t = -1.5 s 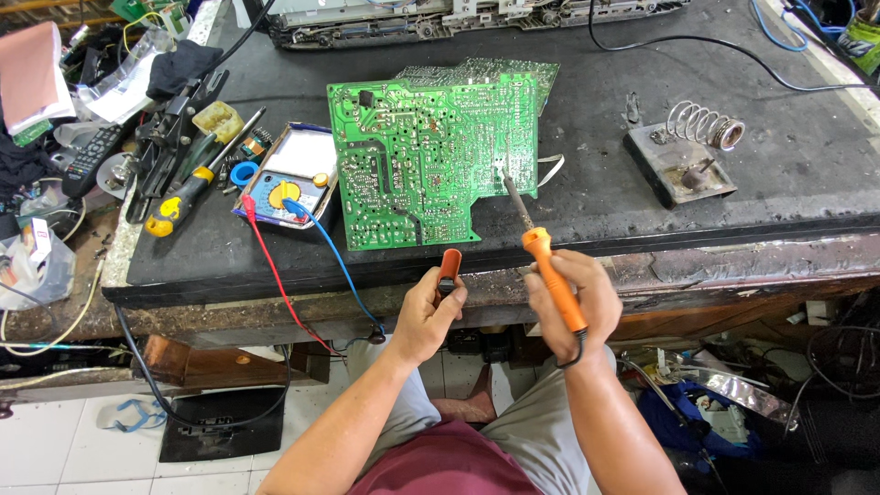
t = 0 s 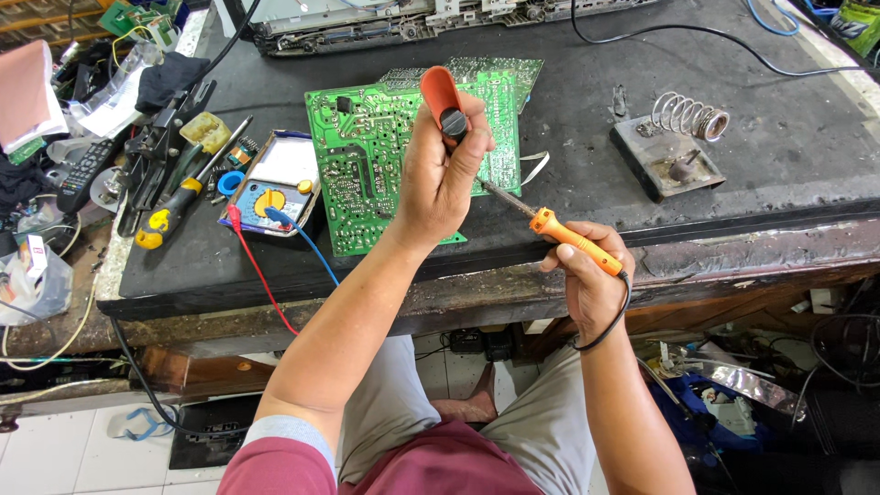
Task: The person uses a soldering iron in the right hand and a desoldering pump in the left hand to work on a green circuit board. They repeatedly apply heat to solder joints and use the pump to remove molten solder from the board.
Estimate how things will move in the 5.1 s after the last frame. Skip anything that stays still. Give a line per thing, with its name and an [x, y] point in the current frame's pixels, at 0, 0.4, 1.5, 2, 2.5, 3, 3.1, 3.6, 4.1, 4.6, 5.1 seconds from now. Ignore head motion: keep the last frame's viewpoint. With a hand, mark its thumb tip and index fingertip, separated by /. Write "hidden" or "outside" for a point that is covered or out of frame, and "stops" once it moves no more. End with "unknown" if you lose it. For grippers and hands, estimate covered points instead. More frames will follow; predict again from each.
red and black desoldering pump: [452, 121] [477, 138] [450, 283] [453, 286] [451, 283] [414, 155] [416, 146] [424, 145] [429, 146] stops
left hand: [479, 135]/[483, 116] [499, 146]/[502, 139] [450, 288]/[464, 294] [457, 289]/[466, 298] [470, 298]/[483, 292] [443, 162]/[453, 149] [445, 154]/[455, 145] [453, 153]/[454, 138] [457, 155]/[458, 137] [457, 155]/[458, 135] [464, 155]/[465, 129]

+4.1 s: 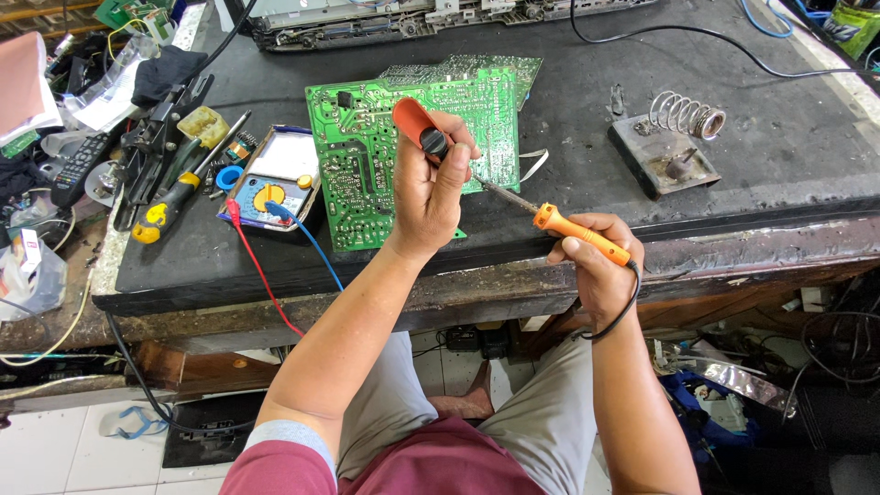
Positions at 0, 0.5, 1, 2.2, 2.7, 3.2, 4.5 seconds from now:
orange soldering iron: [554, 220] [553, 219] [554, 216] [553, 238] [549, 237] [526, 247] [515, 248]
red and black desoldering pump: [432, 140] [432, 142] [439, 141] [455, 291] [428, 278] [430, 281] [426, 286]
left hand: [459, 149]/[461, 131] [459, 149]/[461, 129] [467, 149]/[467, 124] [450, 293]/[458, 324] [444, 288]/[449, 283] [449, 289]/[447, 261] [446, 299]/[431, 247]
right hand: [571, 242]/[579, 221] [570, 241]/[577, 220] [573, 236]/[579, 215] [551, 257]/[572, 242] [553, 259]/[574, 246] [521, 266]/[539, 257] [503, 271]/[524, 260]

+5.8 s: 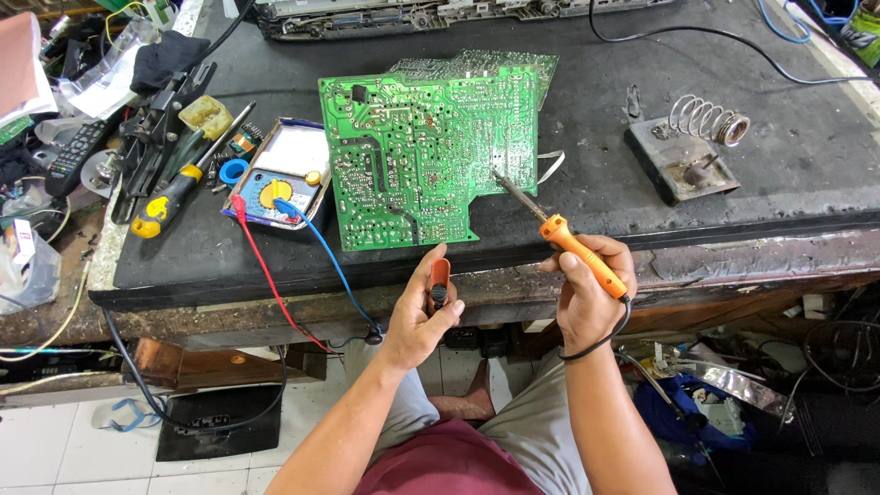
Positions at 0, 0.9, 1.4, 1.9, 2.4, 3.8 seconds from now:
orange soldering iron: [560, 235] [558, 234] [555, 235] [558, 231] [559, 229] [581, 222]
red and black desoldering pump: [439, 290] [467, 125] [458, 124] [464, 128] [464, 130] [458, 284]
left hand: [458, 305]/[441, 248] [498, 141]/[495, 109] [488, 135]/[488, 110] [492, 137]/[493, 111] [493, 138]/[494, 114] [457, 288]/[466, 324]
right hand: [568, 255]/[586, 245] [563, 259]/[580, 242] [559, 260]/[578, 243] [561, 259]/[579, 240] [562, 257]/[581, 236] [593, 239]/[603, 225]

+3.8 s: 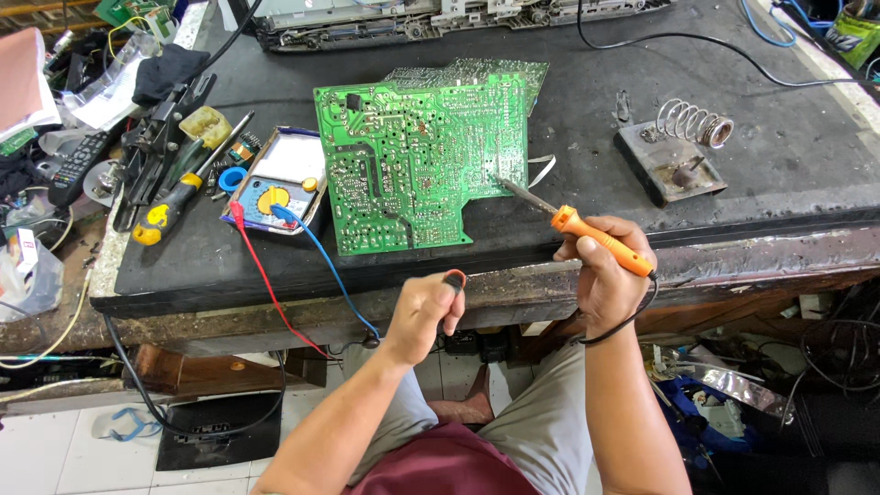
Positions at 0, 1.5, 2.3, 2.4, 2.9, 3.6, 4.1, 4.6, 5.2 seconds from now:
orange soldering iron: [572, 223] [565, 220] [565, 198] [568, 197] [569, 195] [566, 194] [573, 189] [572, 195] [568, 195]
red and black desoldering pump: [452, 285] [439, 283] [393, 271] [381, 276] [350, 293] [328, 298] [319, 296] stops
left hand: [450, 288]/[460, 323] [455, 295]/[463, 285] [414, 274]/[415, 268] [403, 278]/[403, 270] [361, 283]/[353, 258] [334, 284]/[325, 257] [319, 282]/[311, 256] [324, 278]/[310, 253] [330, 281]/[316, 256]
right hand: [584, 239]/[594, 225] [576, 236]/[589, 221] [571, 224]/[591, 204] [575, 222]/[594, 203] [577, 221]/[597, 200] [576, 221]/[591, 202] [586, 212]/[597, 196] [587, 219]/[597, 203] [583, 220]/[594, 204]

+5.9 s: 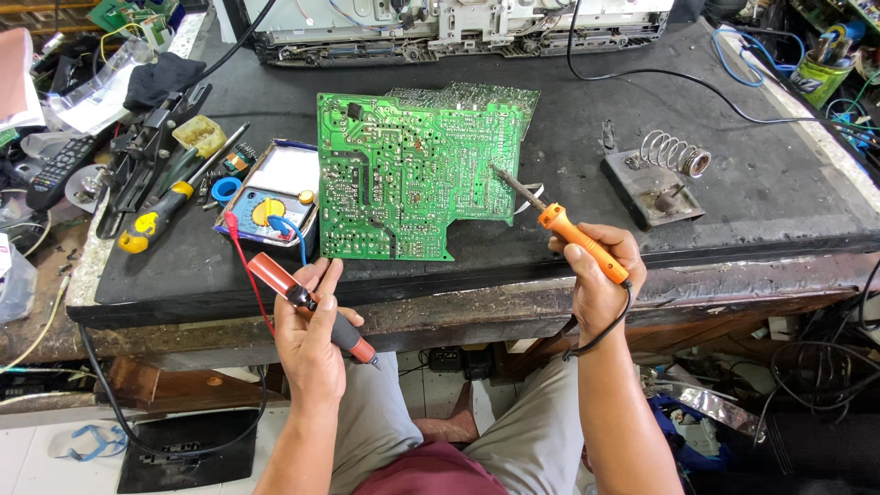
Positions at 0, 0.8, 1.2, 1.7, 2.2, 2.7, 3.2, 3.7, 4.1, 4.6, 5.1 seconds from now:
orange soldering iron: [558, 223] [542, 232] [538, 234] [541, 231] [558, 221] [573, 193] [571, 199] stops
red and black desoldering pump: [314, 307] [316, 307] [315, 307] [316, 308] [315, 309] [317, 309] [319, 309] [326, 311] [395, 240] [453, 115] [455, 108]
left hand: [327, 299]/[314, 273] [332, 298]/[318, 273] [335, 300]/[321, 273] [335, 302]/[321, 272] [335, 302]/[319, 272] [338, 301]/[323, 270] [339, 306]/[323, 275] [348, 307]/[341, 293] [425, 247]/[427, 222] [481, 128]/[480, 115] [482, 116]/[479, 108]
right hand: [572, 248]/[583, 232] [539, 264]/[563, 244] [536, 267]/[559, 247] [544, 263]/[564, 242] [566, 247]/[583, 226] [595, 217]/[602, 193] [590, 222]/[597, 198] [585, 225]/[593, 201] [586, 226]/[592, 202] [585, 227]/[588, 205] [583, 229]/[587, 207]

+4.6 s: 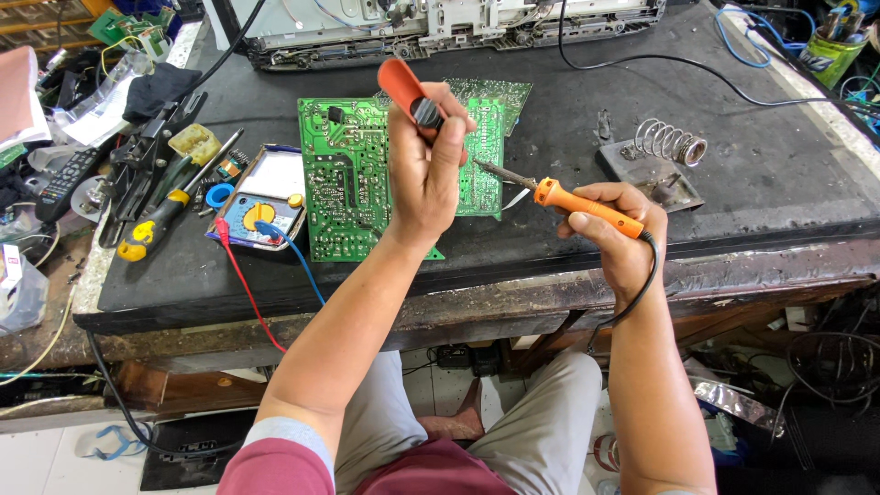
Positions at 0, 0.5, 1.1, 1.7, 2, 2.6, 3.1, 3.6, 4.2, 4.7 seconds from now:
red and black desoldering pump: [425, 111] [427, 105] [465, 125] [431, 279] [422, 282] [411, 289] stops
left hand: [453, 123]/[453, 110] [455, 112]/[453, 103] [489, 135]/[490, 131] [428, 283]/[447, 319] [422, 287]/[443, 289] [432, 299]/[428, 267] stops
right hand: [575, 220]/[578, 197] [572, 221]/[577, 199] [573, 225]/[579, 202] [581, 232]/[593, 212] [580, 218]/[589, 201] [577, 216]/[585, 198] stops

